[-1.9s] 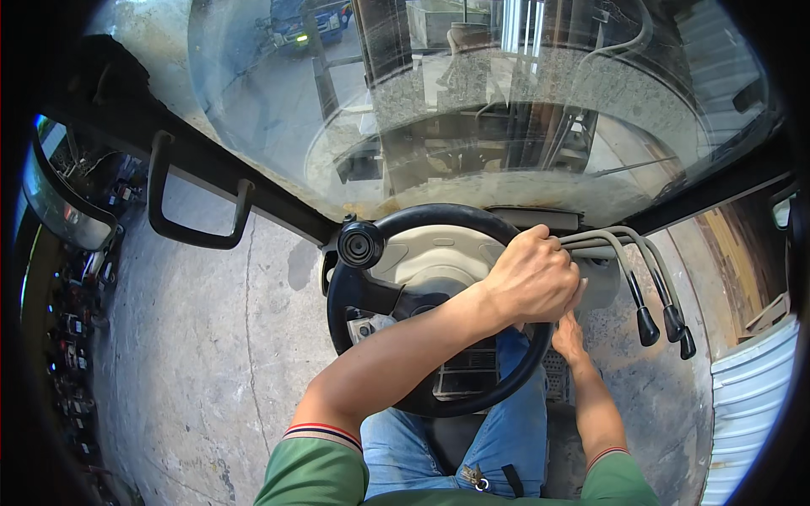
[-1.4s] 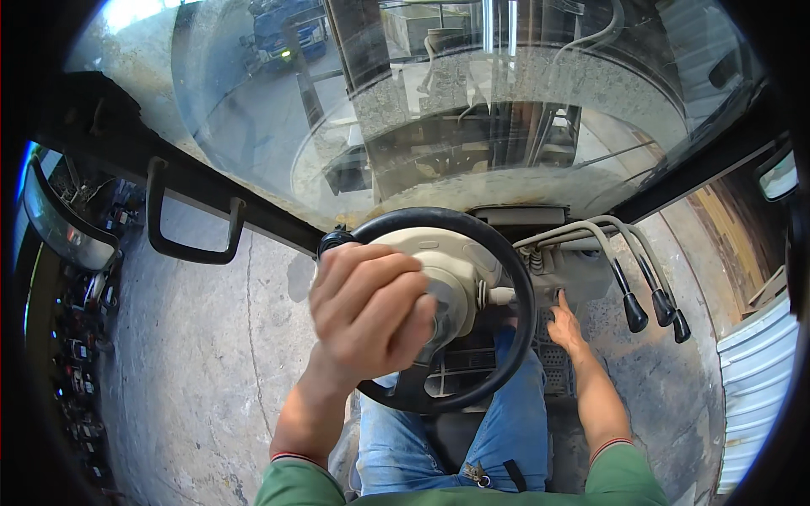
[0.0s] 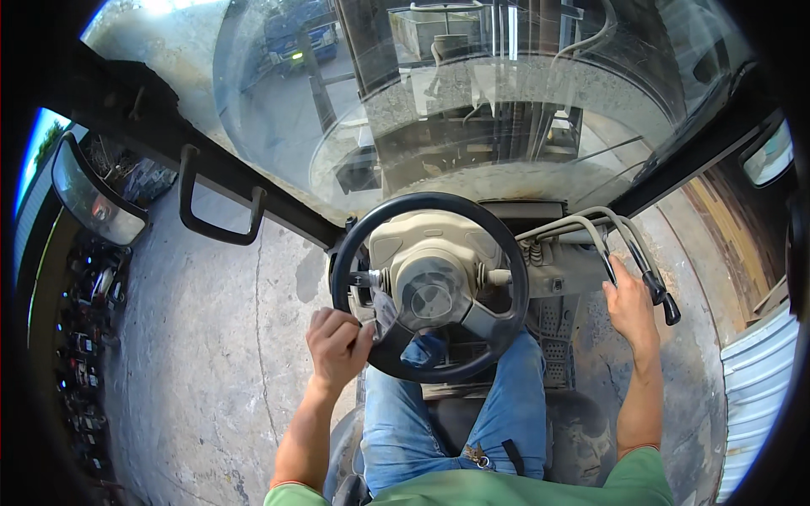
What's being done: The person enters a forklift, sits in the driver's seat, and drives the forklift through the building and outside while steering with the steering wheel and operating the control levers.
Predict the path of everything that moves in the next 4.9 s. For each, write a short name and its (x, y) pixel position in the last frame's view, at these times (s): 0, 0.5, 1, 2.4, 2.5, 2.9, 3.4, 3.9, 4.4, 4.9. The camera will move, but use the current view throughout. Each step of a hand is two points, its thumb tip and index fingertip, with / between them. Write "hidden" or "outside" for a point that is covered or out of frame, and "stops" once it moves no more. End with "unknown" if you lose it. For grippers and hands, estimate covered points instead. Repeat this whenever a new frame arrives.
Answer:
black steering wheel: (429, 287) (408, 328) (416, 359) (369, 331) (370, 324) (375, 314) (378, 319) stops
control lever with black handle: (611, 271) (606, 309) (615, 319) (596, 308) (595, 305) (593, 300) (596, 304) stops
left hand: (368, 323)/(357, 337) (529, 231)/(503, 244) (349, 235)/(333, 261) (383, 190)/(367, 214) (364, 190)/(350, 217) (363, 186)/(352, 212) (365, 190)/(355, 215) (368, 191)/(358, 214) stops
right hand: (607, 285)/(612, 259) (604, 338)/(613, 310) (616, 352)/(629, 321) (582, 332)/(596, 307) (583, 329)/(597, 304) (582, 320)/(596, 296) (584, 323)/(597, 300) stops

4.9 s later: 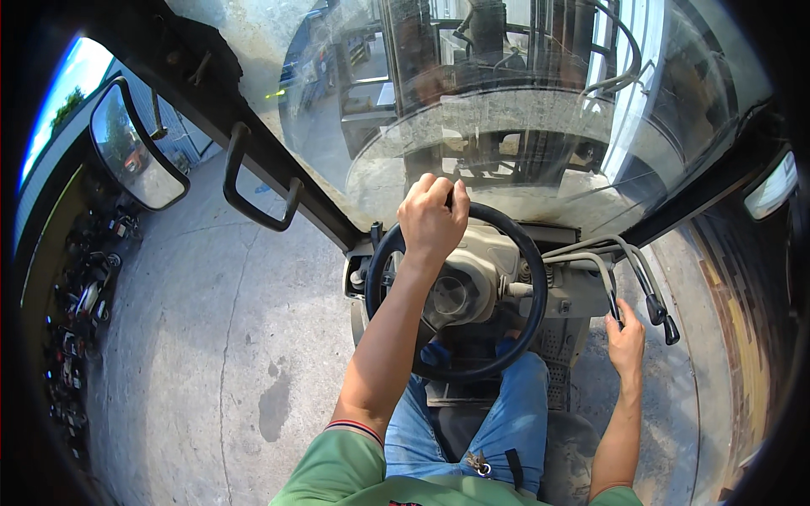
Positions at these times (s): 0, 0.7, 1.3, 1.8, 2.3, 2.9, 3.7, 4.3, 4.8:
black steering wheel: (456, 290) (460, 285) (402, 312) (430, 309) (494, 304) (487, 323) (522, 312) (507, 309) (501, 294)
control lever with black handle: (615, 306) (618, 298) (592, 315) (611, 313) (642, 297) (652, 281) (669, 235) (663, 238) (635, 324)
left hand: (460, 185)/(448, 203) (393, 304)/(387, 315) (408, 391)/(393, 403) (458, 187)/(440, 197) (502, 390)/(487, 403) (429, 366)/(416, 382) (441, 241)/(427, 264) (516, 179)/(498, 194) (489, 167)/(473, 185)
right hand: (610, 317)/(621, 299) (614, 308)/(623, 291) (587, 329)/(598, 308) (607, 325)/(616, 306) (641, 310)/(645, 293) (654, 289)/(651, 278) (671, 239)/(662, 230) (665, 240)/(657, 233) (630, 347)/(643, 319)

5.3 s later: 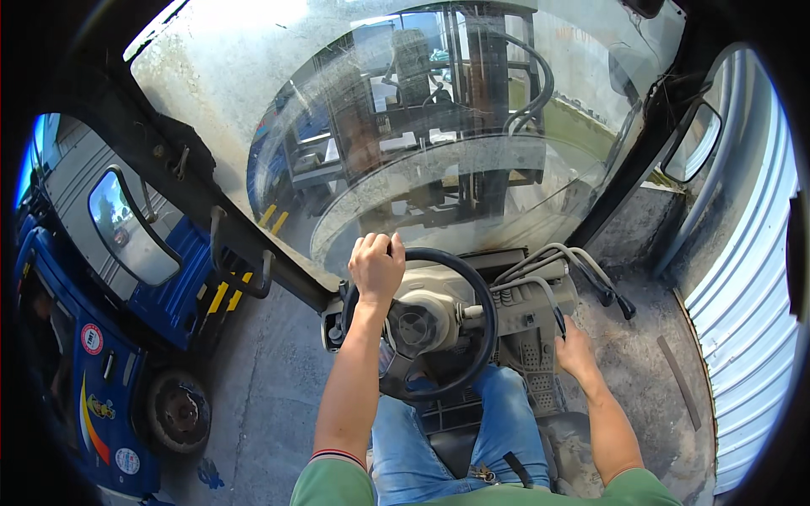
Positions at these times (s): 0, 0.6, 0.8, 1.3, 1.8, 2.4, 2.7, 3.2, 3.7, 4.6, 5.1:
black steering wheel: (419, 323) (409, 321) (410, 315) (423, 319) (420, 312) (428, 307) (437, 294) (450, 283) (439, 296) (409, 314) (386, 335)
control lever with black handle: (559, 320) (553, 319) (552, 314) (563, 318) (562, 316) (569, 310) (573, 302) (573, 289) (575, 283) (545, 274) (533, 292)
left hand: (396, 235)/(388, 251) (397, 232)/(388, 248) (400, 227)/(390, 244) (416, 225)/(406, 241) (525, 334)/(511, 338) (378, 252)/(367, 265) (542, 284)/(527, 286) (407, 227)/(396, 240) (379, 262)/(370, 276) (435, 219)/(423, 235) (459, 381)/(443, 396)
right hand: (558, 339)/(566, 315) (549, 339)/(559, 315) (548, 333)/(557, 310) (559, 335)/(568, 312) (560, 331)/(568, 308) (564, 326)/(573, 303) (570, 317)/(578, 295) (570, 306)/(578, 285) (573, 296)/(579, 277) (544, 282)/(544, 271) (531, 303)/(534, 293)

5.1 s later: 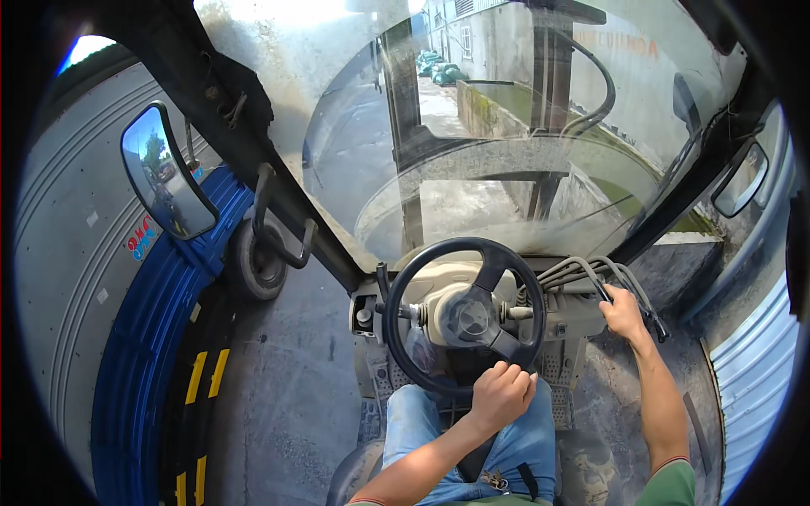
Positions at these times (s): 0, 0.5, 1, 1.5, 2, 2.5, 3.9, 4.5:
black steering wheel: (464, 318) (453, 338) (462, 335) (461, 331) (453, 345) (468, 334) (526, 324) (487, 327)
control lever with black handle: (604, 293) (603, 312) (611, 320) (615, 320) (606, 358) (610, 341) (625, 320) (621, 324)
left hand: (535, 375)/(519, 390) (485, 408)/(469, 420) (399, 320)/(390, 337) (396, 335)/(386, 353) (497, 419)/(479, 434) (518, 405)/(501, 418) (592, 349)/(581, 360) (558, 387)/(543, 399)
right hand: (602, 304)/(604, 295) (601, 324)/(602, 308) (609, 332)/(610, 322) (613, 333)/(612, 320) (602, 371)/(611, 348) (606, 353)/(613, 334) (622, 327)/(625, 313) (616, 336)/(618, 320)

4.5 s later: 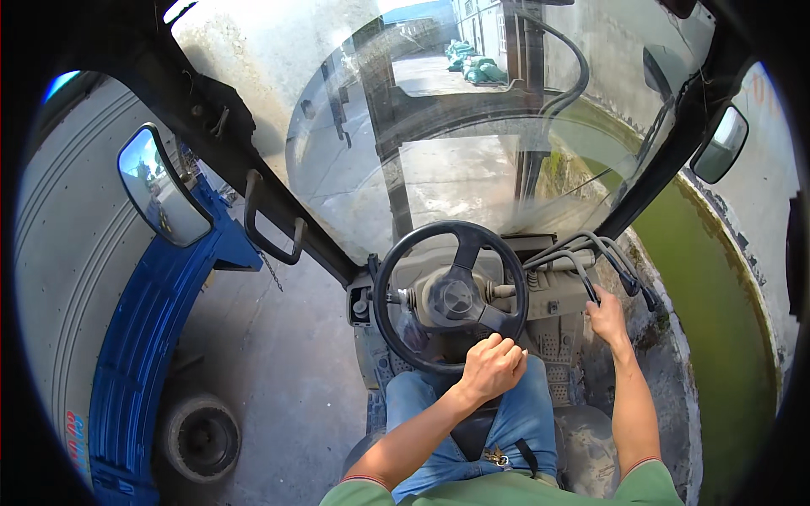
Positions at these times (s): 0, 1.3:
black steering wheel: (451, 297) (438, 317)
control lever with black handle: (592, 292) (600, 308)
left hand: (524, 352)/(510, 363) (508, 385)/(493, 393)
right hand: (588, 304)/(590, 289) (599, 318)/(596, 306)

